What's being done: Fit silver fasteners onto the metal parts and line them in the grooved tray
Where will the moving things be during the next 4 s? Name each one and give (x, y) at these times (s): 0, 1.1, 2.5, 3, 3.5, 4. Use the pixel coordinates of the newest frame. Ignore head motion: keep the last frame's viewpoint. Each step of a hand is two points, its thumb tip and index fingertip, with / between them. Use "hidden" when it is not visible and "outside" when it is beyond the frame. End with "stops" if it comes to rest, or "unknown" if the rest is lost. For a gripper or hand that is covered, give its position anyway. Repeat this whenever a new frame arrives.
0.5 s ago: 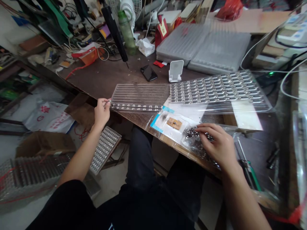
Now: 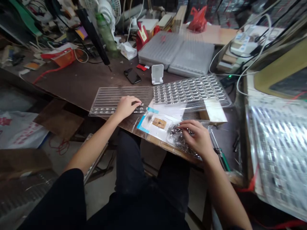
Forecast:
small silver metal part: hidden (169, 101) (158, 122) (158, 122) (153, 114) (154, 115)
left hand: (140, 102)/(141, 103) (169, 102)/(169, 102) (158, 122)/(157, 122) (157, 122)/(158, 122) (153, 115)/(154, 112) (154, 115)/(155, 114)
right hand: (185, 128)/(179, 129) (186, 133)/(184, 134) (180, 131)/(177, 129) (181, 131)/(178, 133) (167, 121)/(163, 122) (160, 125)/(156, 125)

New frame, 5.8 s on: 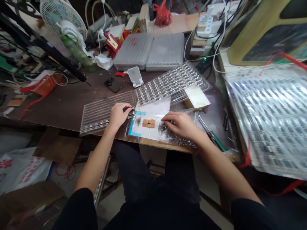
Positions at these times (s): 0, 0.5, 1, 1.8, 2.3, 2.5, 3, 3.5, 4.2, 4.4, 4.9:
small silver metal part: (131, 109) (122, 110) hidden hidden hidden hidden hidden hidden hidden hidden hidden
small silver metal part: hidden hidden (156, 100) (138, 116) (145, 123) (147, 123) (147, 124) (139, 117) (149, 121) (150, 121) (151, 121)
left hand: (130, 107)/(131, 107) (124, 108)/(125, 110) (156, 99)/(157, 100) (139, 117)/(139, 115) (146, 122)/(146, 121) (147, 123)/(147, 122) (148, 123)/(149, 123) (140, 118)/(141, 116) (150, 121)/(152, 120) stops
right hand: (166, 121)/(161, 122) (169, 125)/(167, 124) (169, 124)/(166, 126) (150, 123)/(147, 124) (155, 121)/(152, 122) (168, 123)/(167, 124) (171, 126)/(169, 128) (150, 122)/(146, 124) (161, 114)/(157, 114) (162, 115)/(158, 116) (162, 116)/(158, 118)

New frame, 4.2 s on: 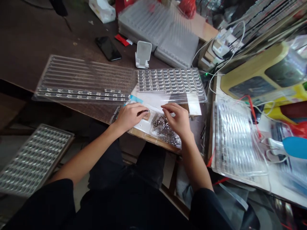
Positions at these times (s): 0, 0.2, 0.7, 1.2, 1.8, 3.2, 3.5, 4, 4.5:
small silver metal part: (146, 111) (148, 111) (148, 111) (131, 89) hidden hidden hidden hidden hidden
left hand: (148, 111)/(150, 111) (149, 112)/(151, 111) (149, 113)/(150, 112) (131, 88)/(132, 88) (152, 88)/(153, 88) (142, 110)/(141, 108) (143, 112)/(143, 111) (142, 112)/(143, 111) (144, 114)/(144, 113)
right hand: (164, 109)/(159, 108) (164, 110)/(158, 110) (163, 111)/(158, 112) (165, 117)/(160, 119) (163, 124)/(160, 123) (150, 114)/(144, 112) (164, 123)/(162, 121) (160, 125)/(159, 123) (159, 119)/(155, 119)

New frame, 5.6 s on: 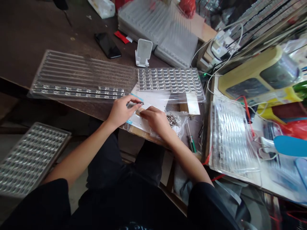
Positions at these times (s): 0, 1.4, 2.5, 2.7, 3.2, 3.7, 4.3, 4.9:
green-handled screwdriver: (191, 138) (191, 137) (167, 141) (167, 143) (160, 132) (196, 136) (192, 133) (192, 133)
small silver metal part: (141, 103) (145, 112) (145, 122) (144, 122) (141, 115) (137, 113) (146, 130) (138, 104)
left hand: (141, 104)/(141, 102) (147, 111)/(143, 111) (147, 123)/(141, 122) (147, 126)/(142, 123) (143, 116)/(144, 112) (139, 111)/(139, 109) (145, 133)/(150, 130) (138, 106)/(141, 103)
right hand: (144, 114)/(139, 114) (191, 141)/(191, 135) (168, 145)/(167, 139) (169, 143)/(163, 139) (160, 136)/(157, 129) (196, 139)/(197, 133) (146, 132)/(149, 128) (146, 111)/(141, 113)

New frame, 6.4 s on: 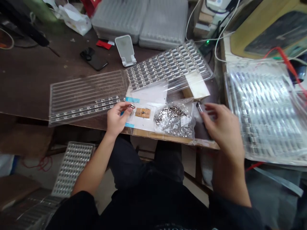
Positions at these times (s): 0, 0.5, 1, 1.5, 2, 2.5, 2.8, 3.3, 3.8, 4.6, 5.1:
green-handled screwdriver: (205, 119) (190, 135) (172, 138) (171, 141) (169, 142) (167, 133) (201, 120) (212, 122) stops
small silver metal part: (131, 107) (142, 120) (141, 124) (141, 125) (140, 127) (140, 121) (137, 119) (166, 139) (150, 137) (126, 127) (133, 105)
left hand: (133, 107)/(130, 104) (141, 121)/(144, 116) (143, 126)/(144, 121) (141, 127)/(142, 120) (141, 130)/(142, 123) (139, 121)/(142, 117) (137, 120)/(138, 116) (163, 142)/(166, 137) (151, 138)/(156, 131) (126, 127)/(128, 121) (134, 105)/(136, 102)
right hand: (200, 112)/(200, 104) (190, 139)/(186, 132) (172, 143)/(166, 136) (172, 142)/(164, 137) (170, 143)/(162, 138) (168, 137)/(162, 132) (199, 126)/(194, 117) (171, 140)/(168, 137) (149, 137)/(149, 138) (154, 124)/(151, 122) (145, 110)/(140, 112)

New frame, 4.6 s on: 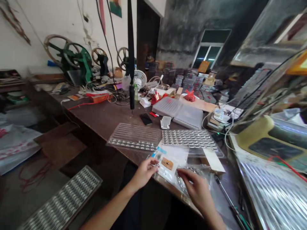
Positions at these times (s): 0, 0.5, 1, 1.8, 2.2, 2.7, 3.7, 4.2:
small silver metal part: (156, 164) (162, 152) (162, 153) (165, 160) (166, 160) (162, 150) (148, 134) hidden
left hand: (159, 163)/(157, 161) (163, 152)/(165, 151) (163, 154)/(164, 152) (166, 160)/(166, 159) (167, 161)/(167, 161) (165, 152)/(160, 149) (151, 131)/(150, 132) unknown
right hand: (179, 170)/(175, 169) (168, 159)/(164, 160) (166, 163)/(164, 162) (181, 157)/(176, 156) (180, 160)/(175, 159) (180, 161)/(175, 160) (179, 162)/(175, 161) (179, 164)/(176, 162)

